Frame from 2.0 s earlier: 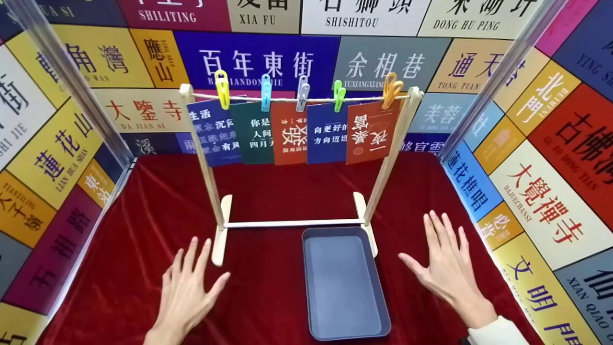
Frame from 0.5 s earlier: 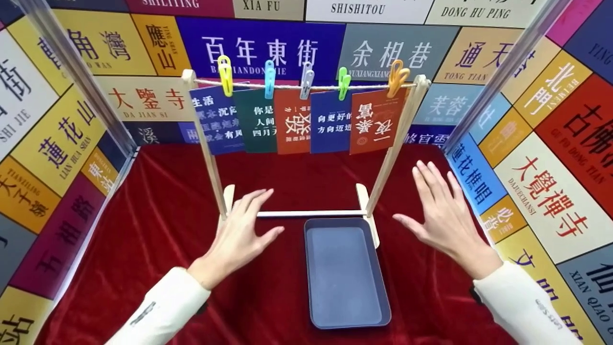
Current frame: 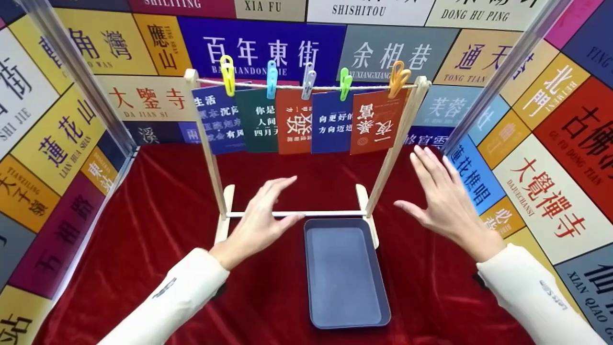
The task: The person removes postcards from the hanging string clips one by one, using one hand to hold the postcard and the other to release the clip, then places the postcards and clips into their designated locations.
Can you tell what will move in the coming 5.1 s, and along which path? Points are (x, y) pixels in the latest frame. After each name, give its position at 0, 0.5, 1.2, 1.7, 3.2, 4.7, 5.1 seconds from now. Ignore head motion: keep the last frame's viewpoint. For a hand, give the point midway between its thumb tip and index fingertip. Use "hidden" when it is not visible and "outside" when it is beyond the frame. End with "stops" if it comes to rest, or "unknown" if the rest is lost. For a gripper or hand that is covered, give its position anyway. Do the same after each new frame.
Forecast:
red postcard with 一夜暴富 text: (376, 122) (376, 122) (376, 122) (376, 122) (377, 122) (362, 141) (360, 141)
left hand: (306, 191) (326, 172) (338, 148) (349, 144) (364, 143) (345, 159) (342, 159)
right hand: (409, 175) (411, 146) (400, 107) (399, 77) (398, 70) (404, 67) (403, 70)

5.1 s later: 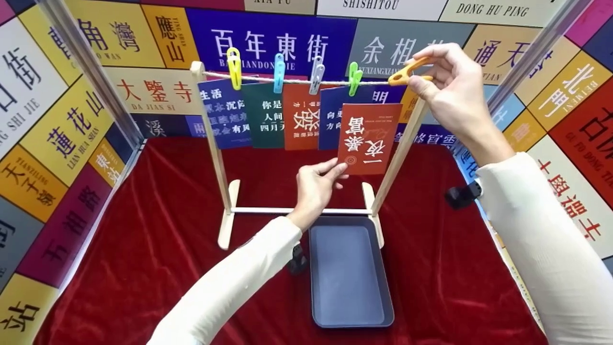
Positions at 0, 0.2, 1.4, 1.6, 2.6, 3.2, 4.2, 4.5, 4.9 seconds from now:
red postcard with 一夜暴富 text: (368, 139) (366, 138) (348, 149) (343, 151) (312, 160) (309, 170) (301, 183) (300, 189) (298, 195)
orange clothespin: (408, 74) (407, 77) (397, 99) (395, 103) (381, 129) (370, 146) (361, 169) (358, 175) (357, 182)
left hand: (349, 157) (348, 157) (331, 168) (327, 171) (301, 179) (296, 189) (290, 201) (290, 206) (288, 211)
right hand: (415, 66) (416, 69) (407, 92) (405, 97) (390, 122) (380, 140) (369, 163) (367, 170) (366, 177)

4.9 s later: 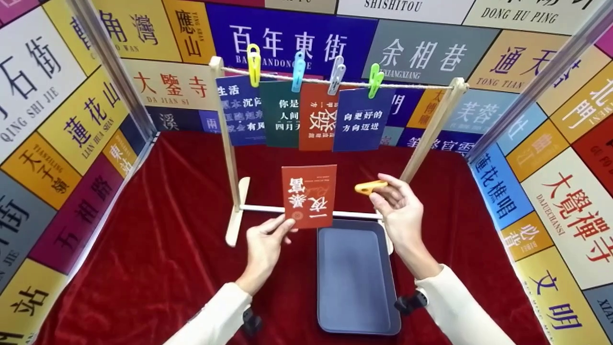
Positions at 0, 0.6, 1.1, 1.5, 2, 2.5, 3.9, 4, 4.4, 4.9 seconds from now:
red postcard with 一夜暴富 text: (309, 196) (306, 200) (302, 205) (298, 210) (293, 216) (292, 225) (289, 245) stops
orange clothespin: (371, 187) (369, 198) (367, 206) (363, 212) (360, 219) (360, 225) (352, 237) stops
left hand: (299, 212) (296, 216) (292, 221) (288, 225) (286, 230) (284, 239) (282, 255) stops
right hand: (380, 182) (378, 192) (375, 200) (371, 206) (368, 213) (369, 220) (362, 231) stops

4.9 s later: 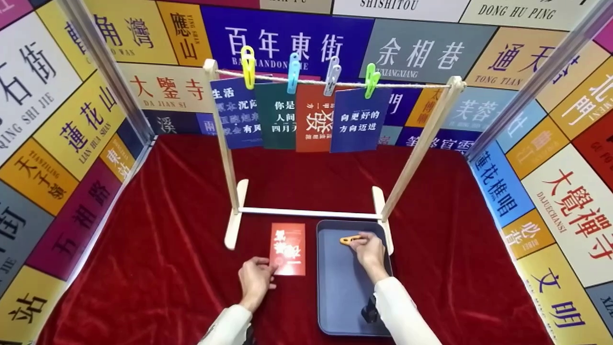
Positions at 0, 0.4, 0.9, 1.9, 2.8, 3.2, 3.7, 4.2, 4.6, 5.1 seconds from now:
left hand: (280, 259) (278, 260) (278, 259) (285, 250) (299, 234) (308, 223) (321, 209) (325, 195) (328, 183) (330, 167)
right hand: (360, 234) (361, 233) (363, 235) (366, 233) (372, 219) (372, 214) (372, 200) (369, 191) (373, 179) (378, 164)

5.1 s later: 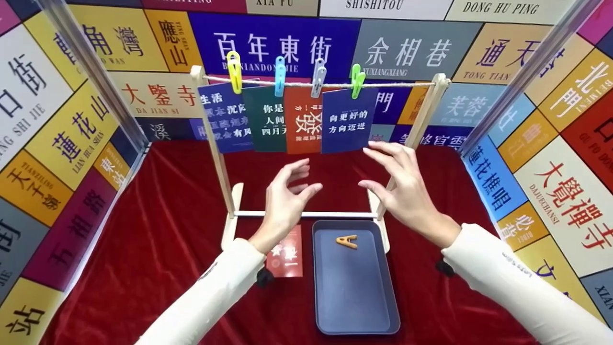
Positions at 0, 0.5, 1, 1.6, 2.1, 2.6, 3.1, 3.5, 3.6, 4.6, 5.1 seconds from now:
left hand: (321, 168) (324, 153) (326, 143) (328, 135) (330, 131) (336, 131) (337, 132) (336, 134) (335, 133) (332, 135) (329, 140)
right hand: (368, 163) (373, 142) (375, 119) (372, 91) (364, 76) (358, 70) (354, 69) (353, 70) (353, 71) (358, 66) (359, 64)

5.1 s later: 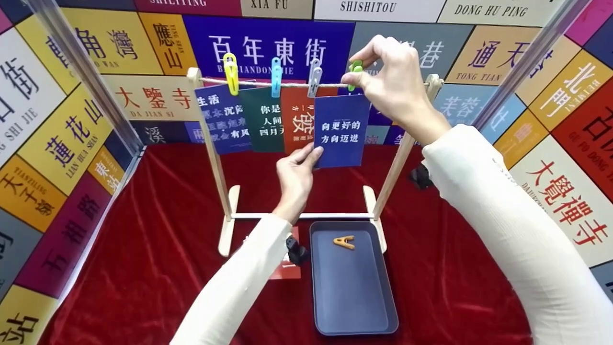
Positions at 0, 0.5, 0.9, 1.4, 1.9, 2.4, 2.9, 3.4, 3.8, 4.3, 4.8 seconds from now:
blue postcard with 向更好的方向迈进 text: (340, 131) (336, 136) (336, 138) (338, 142) (331, 147) (327, 151) (323, 158) (317, 168) (312, 172) (306, 184) (299, 197)
green clothespin: (354, 74) (358, 75) (366, 76) (365, 81) (362, 86) (362, 95) (366, 111) (360, 125) (356, 135) (350, 151) (346, 165)
left hand: (325, 141) (320, 145) (320, 149) (322, 153) (315, 158) (310, 162) (308, 168) (301, 178) (297, 183) (292, 193) (285, 206)
right hand: (354, 66) (356, 69) (364, 71) (364, 73) (368, 79) (369, 88) (372, 104) (367, 119) (363, 129) (357, 143) (353, 157)

